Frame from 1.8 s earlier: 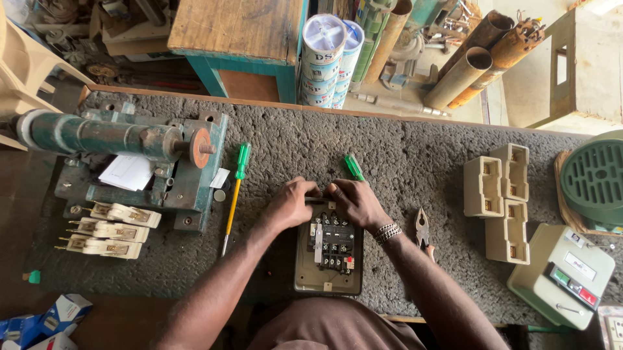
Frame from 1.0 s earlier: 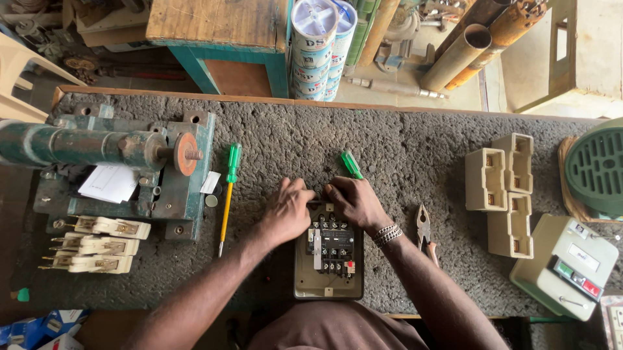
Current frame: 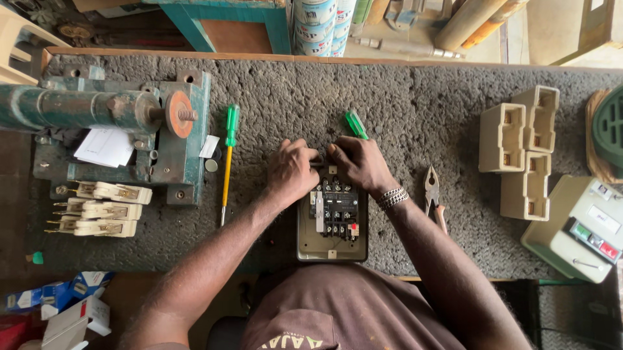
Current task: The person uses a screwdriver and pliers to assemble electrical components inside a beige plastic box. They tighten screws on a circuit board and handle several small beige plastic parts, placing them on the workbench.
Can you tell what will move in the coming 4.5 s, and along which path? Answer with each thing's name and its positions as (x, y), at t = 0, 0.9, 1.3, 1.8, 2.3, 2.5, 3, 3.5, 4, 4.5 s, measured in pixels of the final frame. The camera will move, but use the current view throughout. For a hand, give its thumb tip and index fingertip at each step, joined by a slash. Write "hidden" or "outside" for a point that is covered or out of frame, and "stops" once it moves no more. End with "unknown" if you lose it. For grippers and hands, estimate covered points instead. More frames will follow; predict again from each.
open beige starter box with contactor: (332, 213) (337, 214) (321, 224) (281, 174) (285, 161) stops
long steel screwdriver with green handle: (363, 135) (363, 135) (363, 135) (363, 135) (381, 167) (364, 208) (432, 246) (424, 234) stops
pliers with pink grip: (434, 199) (434, 199) (434, 199) (434, 199) (434, 199) (434, 199) (432, 205) (494, 234) (493, 260) (481, 259)
left hand: (307, 169)/(309, 157) (305, 163)/(315, 154) (269, 189)/(267, 173) (258, 194)/(220, 177) (327, 252)/(332, 236) (363, 195)/(371, 171) (488, 286)/(481, 266) (466, 257)/(463, 248) (464, 259)/(463, 250) (458, 254)/(457, 247)
right hand: (331, 145)/(338, 160) (368, 154)/(375, 145) (365, 260)/(364, 221) (340, 175)/(339, 138) (380, 172)/(386, 170) (375, 224)/(377, 213) (422, 233)/(436, 215) (473, 268)/(494, 228) (467, 298)/(500, 254) (456, 295)/(484, 253)

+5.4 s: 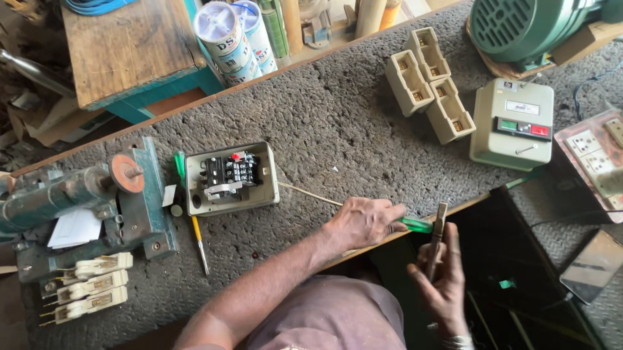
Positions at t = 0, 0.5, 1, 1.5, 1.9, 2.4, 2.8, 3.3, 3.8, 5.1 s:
long steel screwdriver with green handle: (355, 208) (350, 203) (353, 182) (344, 164) (343, 163) (334, 155) (329, 146) (324, 146) (327, 150) (380, 173)
pliers with pink grip: (435, 245) (440, 250) (458, 224) (425, 196) (441, 176) (467, 155) (415, 170) (490, 140) (446, 117) (318, 172)
left hand: (406, 229)/(393, 217) (405, 220)/(394, 215) (408, 192)/(391, 187) (392, 167)/(379, 165) (392, 165)/(377, 162) (383, 163)/(366, 162) (376, 145)/(362, 144) (369, 148)/(356, 146) (372, 159)/(355, 157) (210, 204)/(203, 198)
right hand: (412, 272)/(453, 229) (410, 275)/(452, 232) (424, 256)/(469, 210) (404, 232)/(430, 182) (425, 212)/(442, 171) (431, 195)/(473, 145) (393, 208)/(421, 158) (467, 166)/(468, 149) (418, 160)/(455, 115) (351, 165)/(334, 175)

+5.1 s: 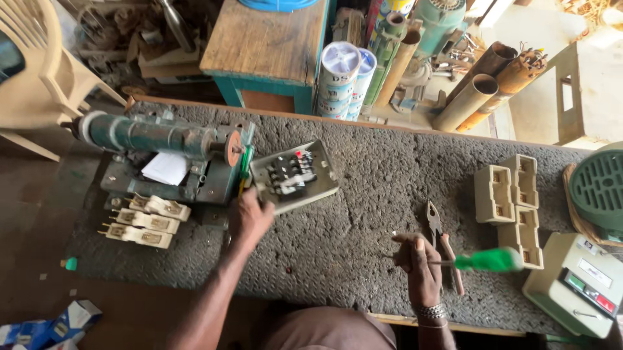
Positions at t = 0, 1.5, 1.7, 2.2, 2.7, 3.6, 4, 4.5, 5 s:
open beige starter box with contactor: (294, 177) (352, 253) stops
long steel screwdriver with green handle: (448, 262) (429, 234) (413, 219) (405, 257) (428, 209) (411, 191) (410, 188) (438, 209) (429, 205)
left hand: (268, 198)/(264, 189) (374, 196)/(362, 206) (372, 200)/(361, 208) (373, 209)/(372, 208) (373, 209)/(371, 208) (371, 205)/(369, 208) (372, 206)/(369, 211) (372, 207)/(368, 213) (372, 203)/(358, 213)
right hand: (420, 239)/(395, 237) (446, 235)/(414, 228) (416, 200)/(399, 207) (420, 258)/(407, 273) (446, 186)/(418, 208) (420, 173)/(402, 198) (417, 171)/(404, 196) (452, 190)/(432, 220) (445, 182)/(426, 209)

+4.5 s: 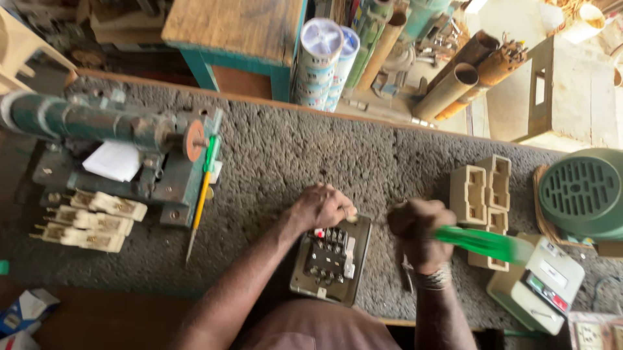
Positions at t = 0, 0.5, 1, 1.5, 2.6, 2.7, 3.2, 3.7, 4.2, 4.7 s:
open beige starter box with contactor: (330, 258) (331, 260) (330, 258) (331, 258) (330, 254) (337, 253) (339, 260) (326, 221) (317, 244) (319, 258)
long steel screwdriver with green handle: (423, 231) (414, 223) (385, 194) (390, 194) (393, 217) stops
left hand: (352, 210)/(347, 215) (352, 205)/(337, 214) (353, 205)/(341, 214) (353, 205)/(338, 215) (345, 207)/(342, 206) (333, 204)/(331, 204) (344, 209)/(345, 211) (320, 199)/(318, 199) (309, 215)/(313, 207) (321, 210)/(319, 212)
right hand: (439, 210)/(415, 237) (431, 199)/(409, 223) (380, 177)/(371, 194) (388, 178)/(377, 202) (368, 236)/(368, 219) (361, 240)/(358, 221) (366, 242)/(365, 220) (347, 236)/(346, 224) (344, 237)/(343, 226) (349, 239)/(349, 228)

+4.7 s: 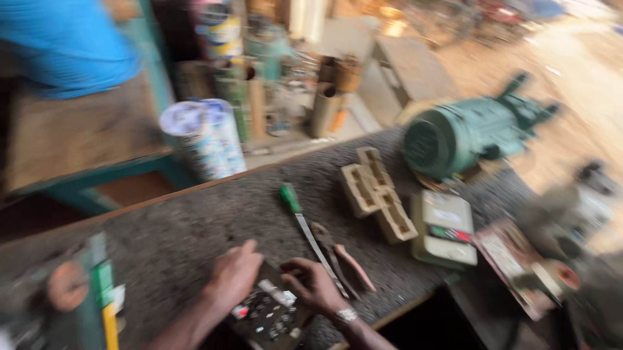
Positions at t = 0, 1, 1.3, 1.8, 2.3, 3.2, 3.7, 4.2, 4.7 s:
open beige starter box with contactor: (268, 311) (277, 308) (275, 307) (276, 308) (271, 306) (277, 307) (263, 297) (259, 292) (263, 305)
left hand: (252, 265)/(251, 267) (260, 255)/(251, 265) (252, 256)/(249, 263) (258, 251)/(250, 266) (255, 254)/(247, 257) outside (228, 268)/(226, 276) (243, 233)/(247, 233) (239, 334)/(215, 278)
right hand: (284, 278)/(281, 268) (286, 277)/(283, 266) (285, 277)/(283, 265) (287, 276)/(285, 265) (288, 278)/(284, 267) (271, 254)/(262, 243) (307, 306)/(312, 298) (299, 300)/(296, 294) (297, 320)/(302, 310)

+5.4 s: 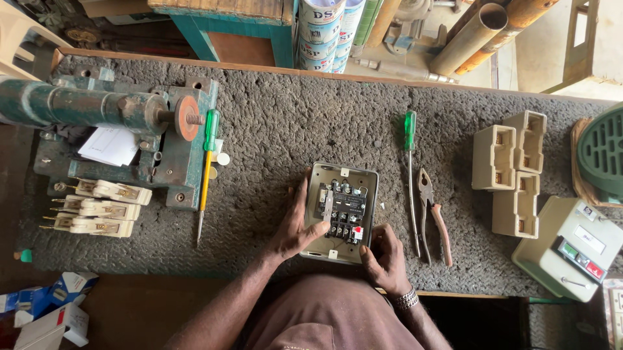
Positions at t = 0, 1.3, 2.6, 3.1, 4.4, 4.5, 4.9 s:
left hand: (327, 226)/(308, 171) (328, 223)/(306, 173) (320, 167)/(332, 176) (324, 168)/(334, 174) (327, 234)/(319, 199) stops
right hand: (364, 247)/(372, 241) (383, 220)/(387, 200) (389, 192)/(401, 171) (388, 193)/(401, 170) (373, 246)/(366, 227) (374, 247)/(366, 228) (372, 248)/(368, 232)

